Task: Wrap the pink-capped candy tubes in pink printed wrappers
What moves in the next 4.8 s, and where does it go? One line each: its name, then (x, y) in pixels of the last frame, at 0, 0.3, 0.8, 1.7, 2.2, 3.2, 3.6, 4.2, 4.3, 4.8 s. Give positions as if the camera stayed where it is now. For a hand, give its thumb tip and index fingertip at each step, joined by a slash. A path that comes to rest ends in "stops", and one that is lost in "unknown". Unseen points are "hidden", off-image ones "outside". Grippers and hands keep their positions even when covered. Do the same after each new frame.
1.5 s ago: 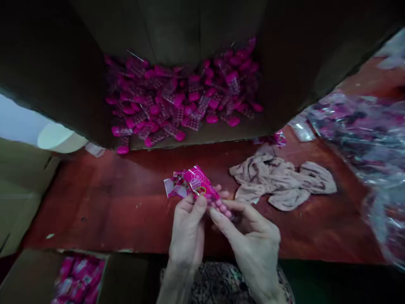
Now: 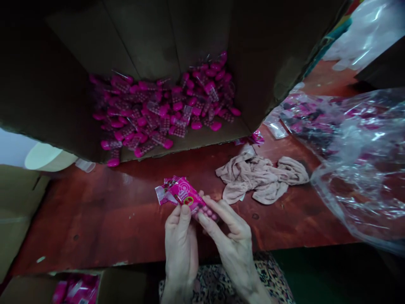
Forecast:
pink-capped candy tube: (202, 208) (201, 207) (195, 207) (194, 208) (195, 205) (196, 207) (192, 213) (151, 230) (89, 272) hidden
pink printed wrapper: (187, 195) (188, 196) (180, 201) (178, 198) (181, 195) (185, 193) (179, 198) (141, 225) (73, 273) hidden
left hand: (188, 202)/(194, 197) (190, 203)/(199, 200) (177, 202)/(171, 201) (180, 203)/(178, 196) (185, 202)/(190, 205) (191, 206)/(194, 205) (187, 208)/(191, 205) (150, 235)/(154, 229) (99, 269)/(105, 271) (113, 244)/(121, 236)
right hand: (203, 214)/(201, 197) (202, 214)/(200, 195) (199, 214)/(194, 199) (198, 215)/(201, 192) (197, 211)/(196, 222) (194, 215)/(192, 227) (188, 225)/(190, 233) (207, 213)/(207, 206) (229, 193)/(233, 179) (178, 195)/(178, 193)

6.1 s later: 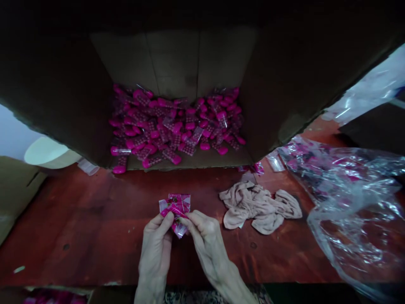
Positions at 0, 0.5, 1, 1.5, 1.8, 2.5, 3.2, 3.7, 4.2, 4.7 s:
pink printed wrapper: (175, 220) (149, 215) (150, 210) (165, 206) (174, 206) (173, 204) (174, 203) (179, 208) (184, 204) (184, 206)
pink-capped candy tube: (171, 155) (170, 157) (190, 163) (198, 213) (203, 213) (197, 218) (201, 219) (202, 228) (203, 224) (203, 223)
left hand: (174, 211)/(174, 208) (144, 208)/(143, 207) (143, 203)/(141, 206) (156, 198)/(160, 197) (168, 199)/(172, 198) (170, 197)/(179, 201) (186, 209)/(179, 198) (193, 217)/(184, 200) (196, 217)/(191, 214) (195, 218)/(191, 212)
right hand: (183, 218)/(175, 224) (166, 161)/(164, 149) (188, 167)/(186, 153) (205, 217)/(212, 203) (210, 216)/(215, 203) (202, 220)/(209, 213) (203, 224)/(213, 216) (197, 233)/(195, 209) (201, 228)/(199, 207) (201, 227)/(199, 205)

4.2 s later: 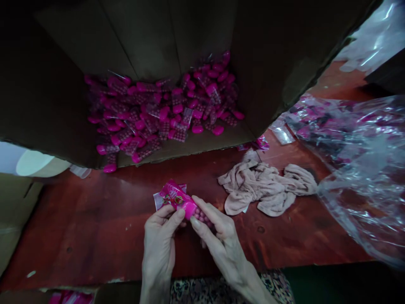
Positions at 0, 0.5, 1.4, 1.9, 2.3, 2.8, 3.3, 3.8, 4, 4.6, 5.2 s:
pink printed wrapper: (174, 196) (174, 198) (165, 203) (164, 197) (183, 207) (179, 214) (168, 206) (171, 204) (175, 203) (184, 198) (181, 198)
pink-capped candy tube: (199, 215) (196, 214) (194, 220) (209, 198) (216, 196) (216, 196) (214, 199) (201, 216) stops
left hand: (187, 209)/(183, 206) (187, 210)/(183, 204) (174, 214)/(173, 214) (172, 208)/(168, 213) (193, 222)/(188, 215) (176, 207)/(175, 208) (158, 199)/(160, 199) (164, 198)/(169, 198) (168, 198)/(172, 197) (183, 202)/(181, 199) (187, 204)/(184, 196)
right hand: (195, 220)/(191, 197) (194, 219)/(190, 196) (190, 225)/(187, 202) (210, 205)/(206, 187) (195, 208)/(194, 213) (199, 211)/(191, 213) (215, 202)/(213, 192) (197, 221)/(197, 210) (199, 220)/(197, 211) (201, 221)/(196, 212) (200, 220)/(194, 206)

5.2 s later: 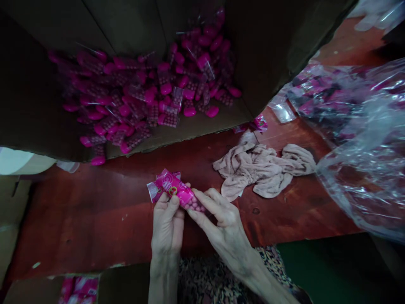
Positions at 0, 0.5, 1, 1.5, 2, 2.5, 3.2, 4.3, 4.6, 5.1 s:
pink-capped candy tube: (192, 203) (194, 200) (193, 198) (192, 198) (192, 201) (186, 209) (192, 202) (184, 205) (184, 212) (189, 213)
left hand: (179, 193)/(176, 184) (181, 192)/(178, 186) (182, 193)/(183, 191) (182, 193)/(185, 190) (184, 198)/(186, 196) (176, 203)/(177, 198) (184, 203)/(186, 197) (172, 203)/(173, 199) (176, 211)/(171, 205) (178, 208)/(179, 206)
right hand: (194, 208)/(187, 194) (194, 204)/(190, 195) (194, 204)/(189, 193) (193, 204)/(190, 192) (192, 208)/(189, 194) (185, 216)/(184, 189) (190, 208)/(191, 192) (178, 213)/(181, 195) (181, 217)/(180, 206) (187, 216)/(182, 211)

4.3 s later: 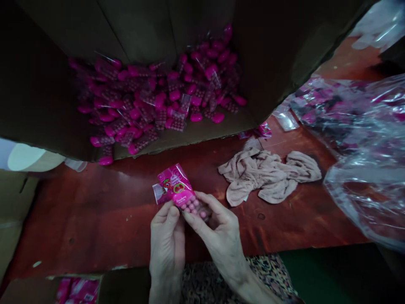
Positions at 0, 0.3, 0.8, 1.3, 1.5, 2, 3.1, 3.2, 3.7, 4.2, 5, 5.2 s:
pink printed wrapper: (177, 186) (178, 192) (181, 192) (172, 201) (168, 197) (161, 204) (173, 205) (172, 205) (181, 210) (120, 249) hidden hidden
pink-capped candy tube: (192, 205) (193, 211) (197, 211) (191, 217) (189, 215) (182, 219) (188, 219) (187, 219) (191, 220) (131, 253) hidden hidden
left hand: (180, 203)/(180, 200) (184, 211)/(180, 205) (187, 209)/(187, 206) (181, 212)/(182, 206) (177, 203)/(181, 203) (165, 204)/(177, 200) (177, 213)/(193, 205) (177, 213)/(194, 206) (191, 216)/(204, 211) (121, 255)/(140, 241) (159, 188)/(159, 189) (155, 191)/(157, 195)
right hand: (186, 213)/(189, 196) (189, 217)/(187, 207) (195, 217)/(190, 212) (190, 223)/(184, 213) (189, 226)/(187, 207) (188, 226)/(183, 230) (188, 231)/(183, 229) (188, 230)/(182, 228) (184, 237)/(185, 233) (185, 238)/(186, 232) (232, 187)/(231, 193) (233, 187)/(231, 193)

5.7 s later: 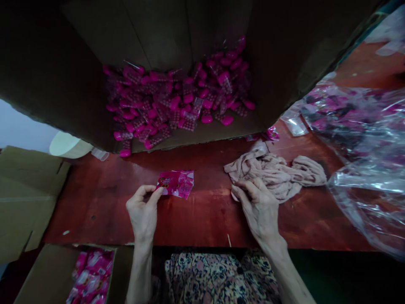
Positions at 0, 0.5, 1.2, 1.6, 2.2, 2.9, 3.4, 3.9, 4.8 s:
pink printed wrapper: (167, 182) (167, 183) (187, 207) (180, 207) (165, 206) (163, 191) (157, 187) (158, 187) (153, 172)
pink-capped candy tube: hidden hidden (240, 109) (240, 109) (240, 109) (240, 109) (240, 109) (239, 111) (196, 188)
left hand: (161, 188)/(159, 190) (160, 187)/(157, 188) (190, 201)/(188, 198) (185, 202)/(182, 203) (167, 204)/(165, 202) (164, 194)/(162, 190) (160, 186)/(157, 187) (159, 183)/(157, 183) (154, 167)/(162, 167)
right hand: (238, 185)/(234, 187) (233, 189)/(228, 187) (195, 206)/(193, 217) (186, 210)/(189, 224) (183, 202)/(178, 204) (198, 179)/(192, 177) (219, 135)/(215, 139) (231, 102)/(232, 105) (191, 202)/(192, 186)

